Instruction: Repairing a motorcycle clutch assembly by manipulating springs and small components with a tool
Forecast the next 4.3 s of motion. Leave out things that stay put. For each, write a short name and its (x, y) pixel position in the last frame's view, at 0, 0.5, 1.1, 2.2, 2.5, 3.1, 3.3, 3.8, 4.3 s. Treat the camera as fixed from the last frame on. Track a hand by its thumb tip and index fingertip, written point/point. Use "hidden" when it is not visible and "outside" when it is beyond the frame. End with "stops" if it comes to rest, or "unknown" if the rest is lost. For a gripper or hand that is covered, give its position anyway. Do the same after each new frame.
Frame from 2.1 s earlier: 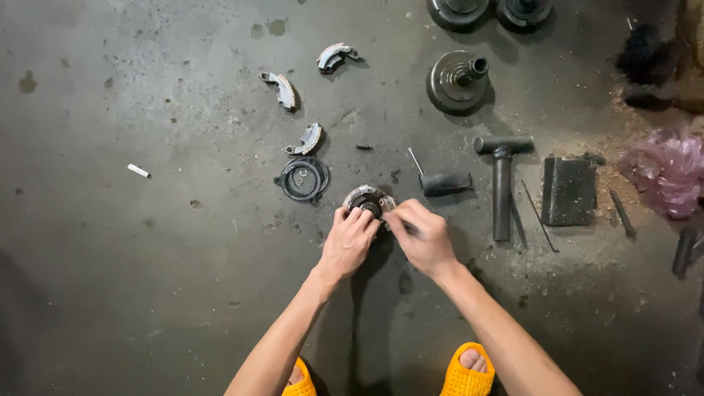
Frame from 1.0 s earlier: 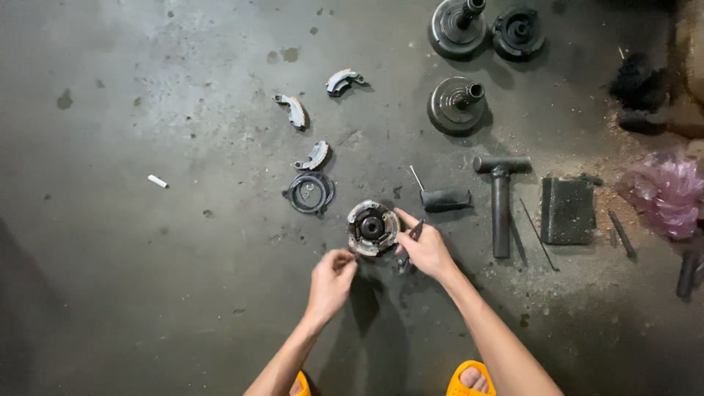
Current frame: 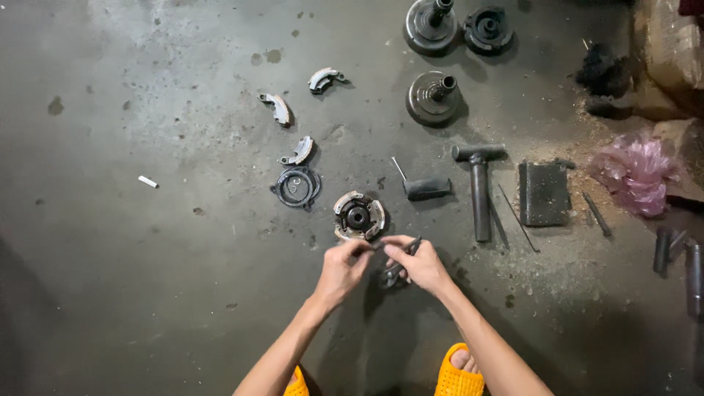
round three-shoe clutch assembly: (359, 217) (361, 213) (359, 216) (377, 236) (374, 236) (373, 236) (380, 237) stops
metal pliers with curved handles: (398, 265) (405, 227) (382, 222) (445, 248) stops
thin metal hook rod: (518, 218) (518, 218) (518, 218) (530, 196) (427, 228) (377, 237) (379, 247) stops
small dark coil spring: (375, 246) (371, 224) hidden hidden hidden hidden hidden hidden hidden
left hand: (370, 256)/(373, 248) (368, 237)/(366, 229) (368, 237)/(365, 231) (365, 267)/(368, 210) (340, 233)/(333, 213) (358, 250)/(349, 220) (369, 250)/(362, 216) (368, 249)/(362, 222) (368, 247)/(359, 224)
right hand: (390, 249)/(387, 243) (403, 216)/(399, 227) (368, 220)/(369, 227) (523, 210)/(531, 203) (441, 235)/(434, 230) (392, 235)/(398, 241) (395, 257)/(396, 257) (390, 262)/(391, 262) (390, 261)/(386, 256)

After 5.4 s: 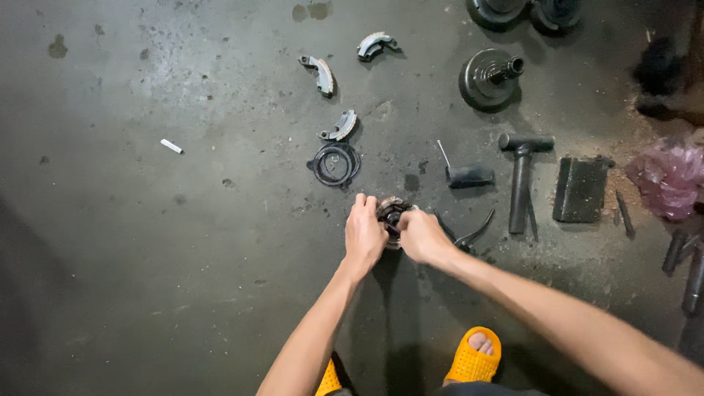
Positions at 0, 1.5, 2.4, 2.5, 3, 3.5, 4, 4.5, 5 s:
thin metal hook rod: (394, 225) (407, 221) (394, 228) (394, 229) (392, 229) (421, 223) (452, 217) (402, 218) (396, 227)
left hand: (378, 226)/(376, 212) (387, 236)/(371, 205) (383, 224)/(380, 200) (384, 225)/(381, 201) (383, 224)/(383, 203) (380, 220)/(380, 211) (401, 233)/(419, 208) (383, 239)/(368, 220) (385, 230)/(373, 196)
right hand: (405, 234)/(398, 236) (417, 220)/(420, 222) (402, 237)/(396, 235) (401, 238)/(395, 236) (398, 237)/(394, 231) (396, 207)/(394, 205) (463, 223)/(458, 221) (412, 214)/(415, 216) (407, 233)/(404, 229)

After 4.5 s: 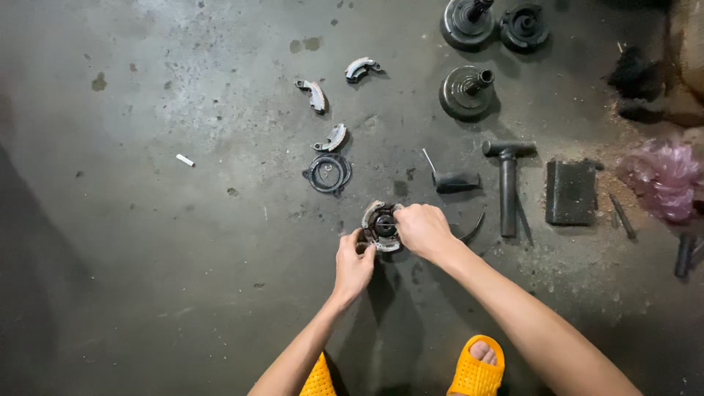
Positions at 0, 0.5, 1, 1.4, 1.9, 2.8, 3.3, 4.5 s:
round three-shoe clutch assembly: (384, 227) (386, 224) (386, 224) (385, 223) (381, 234) (396, 234) (394, 228) (392, 211)
metal pliers with curved handles: (469, 233) (469, 233) (469, 233) (469, 233) (469, 233) (465, 249) (480, 261) (437, 207)
thin metal hook rod: (388, 224) (385, 235) (384, 237) (382, 236) hidden hidden (508, 290) (508, 290)
left hand: (374, 248)/(361, 231) (376, 240)/(364, 206) (376, 236)/(364, 210) (373, 234)/(364, 212) (367, 236)/(363, 221) (359, 230)/(352, 216) (381, 223)/(396, 200) (405, 239)/(383, 195)
right hand: (401, 223)/(405, 226) (396, 242)/(395, 239) (393, 242)/(389, 241) (389, 245)/(383, 243) (377, 232)/(378, 230) (454, 251)/(480, 252) (464, 266)/(464, 251) (426, 196)/(413, 198)

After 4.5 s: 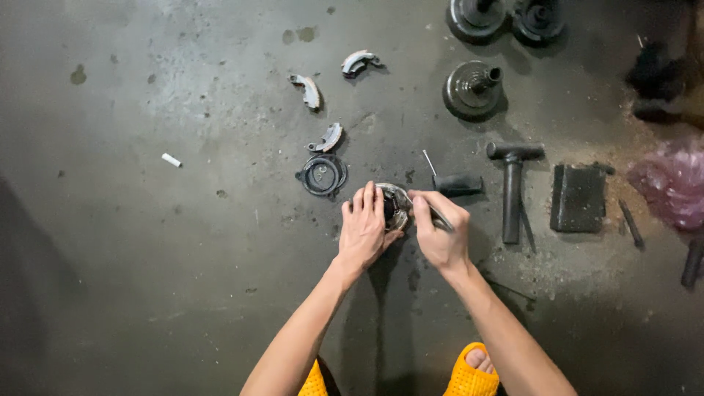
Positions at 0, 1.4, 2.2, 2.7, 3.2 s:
metal pliers with curved handles: (428, 212) (422, 222) (397, 204) (416, 207) (414, 210)
left hand: (399, 236)/(377, 190) (380, 238)/(368, 187) (391, 231)/(368, 183) stops
right hand: (420, 195)/(406, 196) (422, 211)/(411, 211) (415, 194)/(401, 193) (413, 198)/(404, 197) (406, 204)/(405, 214)

